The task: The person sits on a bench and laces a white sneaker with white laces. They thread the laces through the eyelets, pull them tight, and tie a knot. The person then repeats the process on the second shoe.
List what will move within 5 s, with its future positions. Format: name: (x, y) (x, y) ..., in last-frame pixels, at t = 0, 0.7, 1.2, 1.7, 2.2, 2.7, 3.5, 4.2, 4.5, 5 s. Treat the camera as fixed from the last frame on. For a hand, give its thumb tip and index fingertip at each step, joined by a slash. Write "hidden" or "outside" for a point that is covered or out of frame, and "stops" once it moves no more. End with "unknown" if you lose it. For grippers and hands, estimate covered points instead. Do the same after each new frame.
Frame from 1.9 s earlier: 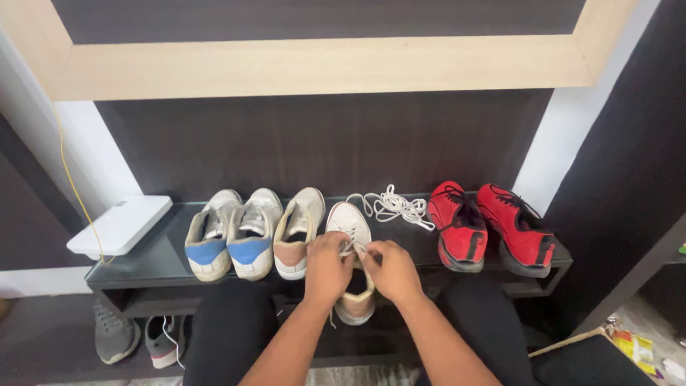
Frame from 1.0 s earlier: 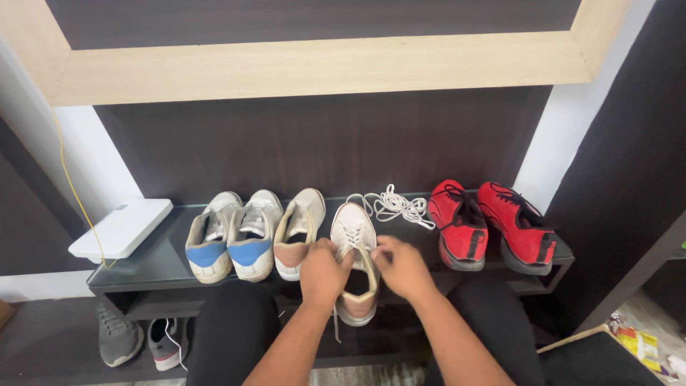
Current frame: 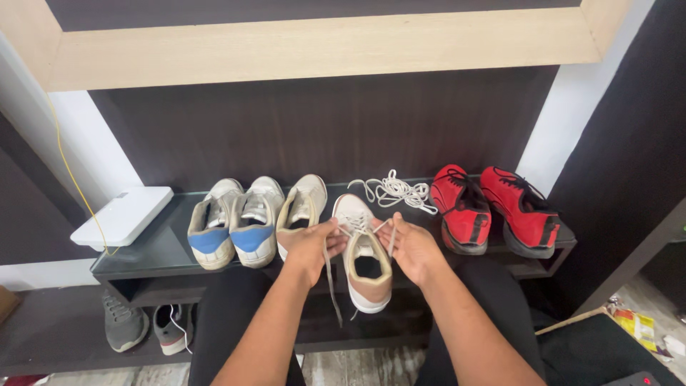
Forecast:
white sneaker with tan heel: (363, 253) (361, 257) (361, 259) (369, 260) (360, 262) (369, 255) (362, 259) (360, 265) stops
white shoelace: (359, 228) (362, 233) (361, 236) (368, 228) (365, 225) (372, 209) (358, 227) (358, 235) (361, 232) (363, 231)
left hand: (334, 221)/(337, 229) (350, 225)/(357, 221) (356, 227)/(359, 223) (347, 215)/(351, 206) (344, 213)/(353, 201) (356, 220)/(367, 209) (356, 228)/(351, 211) (356, 230)/(358, 227) (359, 236)/(359, 230) (359, 236)/(356, 237)
right hand: (396, 214)/(388, 224) (381, 217)/(374, 216) (376, 222)/(368, 216) (390, 209)/(390, 193) (384, 215)/(390, 189) (381, 207)/(388, 199) (362, 225)/(356, 226) (357, 226)/(354, 227) (364, 220)/(361, 221) (367, 220)/(371, 215)

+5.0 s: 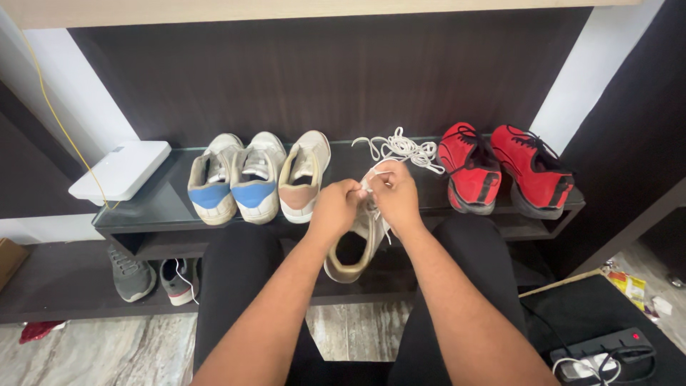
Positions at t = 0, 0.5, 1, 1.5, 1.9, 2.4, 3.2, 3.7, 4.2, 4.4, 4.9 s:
white sneaker with tan heel: (360, 224) (366, 223) (367, 222) (367, 225) (370, 213) (377, 207) (375, 208) (374, 208) (371, 210) (374, 210) (372, 204)
white shoelace: (368, 188) (365, 194) (368, 191) (368, 190) (374, 179) (379, 179) (377, 186) (376, 192) (374, 186) (381, 182) (423, 185)
left hand: (363, 193)/(360, 194) (361, 189)/(358, 193) (361, 184)/(361, 195) (361, 181)/(361, 190) (345, 178)/(340, 186) (341, 176)/(334, 184) (339, 175)/(336, 184) (341, 175)/(340, 181) (365, 188)/(336, 163) (371, 206)/(355, 158) (361, 195)/(361, 180)
right hand: (372, 176)/(376, 171) (369, 200)/(369, 198) (364, 196)/(369, 191) (377, 172)/(373, 169) (414, 166)/(408, 163) (421, 166)/(414, 168) (421, 178)/(414, 183) (397, 189)/(398, 172) (382, 187)/(384, 180) (398, 172)/(398, 170) (555, 185)/(620, 174)

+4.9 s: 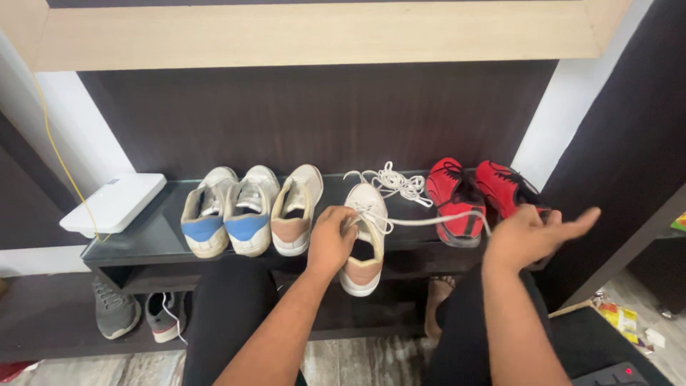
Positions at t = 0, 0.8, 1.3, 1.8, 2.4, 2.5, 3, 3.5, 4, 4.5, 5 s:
white shoelace: (413, 221) (368, 212) (371, 207) (355, 222) (358, 213) (363, 216) (358, 211) (355, 215) (358, 219) (353, 217) (364, 203)
left hand: (353, 230)/(353, 216) (348, 227)/(358, 203) (358, 222)/(360, 211) (305, 191)/(308, 187) (357, 237)/(343, 219) (356, 241)/(343, 218) (354, 240)/(358, 222) (348, 235)/(344, 201) (347, 229)/(344, 201) (348, 226)/(352, 217) (344, 217)/(348, 221)
right hand: (535, 221)/(592, 212) (383, 215)/(387, 211) (390, 224)/(396, 186) (380, 227)/(385, 227) (384, 215)/(386, 211) (383, 216)/(386, 209) (350, 170)/(344, 155) (368, 229)/(368, 222) (363, 219)/(365, 215) (359, 218)/(358, 213) (392, 193)/(388, 184)

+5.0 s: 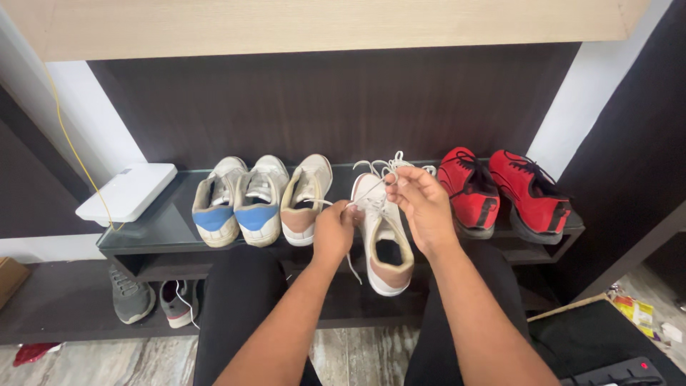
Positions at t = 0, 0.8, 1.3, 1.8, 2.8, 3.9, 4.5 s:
white sneaker with tan heel: (382, 234) (390, 234) (391, 237) (385, 237) (366, 229) stops
white shoelace: (374, 192) (400, 190) (423, 199) (388, 211) (370, 208) (368, 213) (400, 206)
left hand: (353, 206)/(357, 210) (385, 230)/(380, 218) (391, 228)/(380, 210) (384, 227)/(376, 210) (364, 218)/(363, 204) (360, 220)/(361, 210) (361, 219)/(359, 215)
right hand: (402, 182)/(398, 173) (433, 161)/(421, 145) (475, 158)/(465, 161) (393, 235)/(403, 218) (373, 222)/(372, 207) (382, 215)/(384, 206) (459, 189)/(455, 185)

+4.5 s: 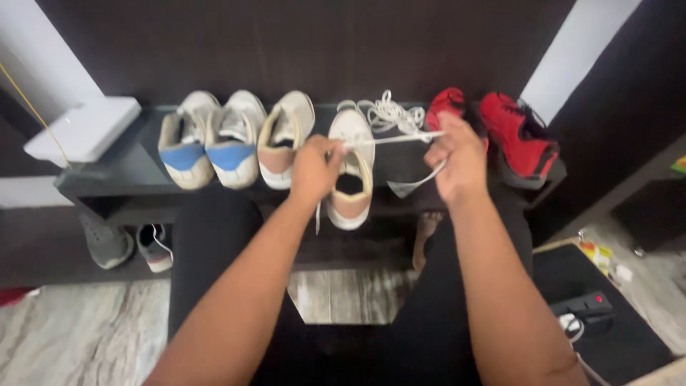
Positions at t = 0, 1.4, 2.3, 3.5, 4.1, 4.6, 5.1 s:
white shoelace: (386, 139) (351, 143) (347, 149) (347, 157) stops
left hand: (343, 153)/(341, 149) (308, 141)/(313, 146) (324, 160)/(324, 157) (324, 146)/(327, 159) (328, 147)/(337, 144) (333, 142)/(340, 145) (337, 143)/(343, 149)
right hand: (449, 121)/(445, 117) (393, 143)/(400, 148) (368, 158)/(370, 158) (373, 151)/(371, 168) (378, 136)/(361, 152) (374, 136)/(361, 146) (360, 142)/(352, 158)

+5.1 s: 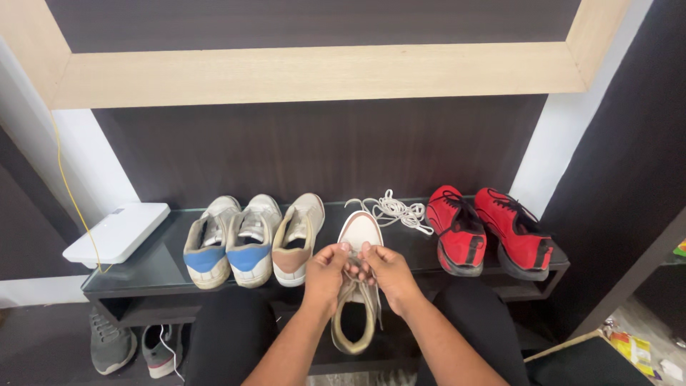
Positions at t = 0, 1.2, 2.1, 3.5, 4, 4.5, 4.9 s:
left hand: (345, 247)/(351, 252) (347, 250)/(350, 242) (355, 260)/(355, 253) (351, 242)/(350, 243) stops
right hand: (366, 246)/(360, 261) (378, 237)/(369, 235) (358, 264)/(347, 257) (359, 265)/(367, 250) (361, 275)/(362, 236) (362, 270)/(355, 238) (352, 267)/(354, 244)

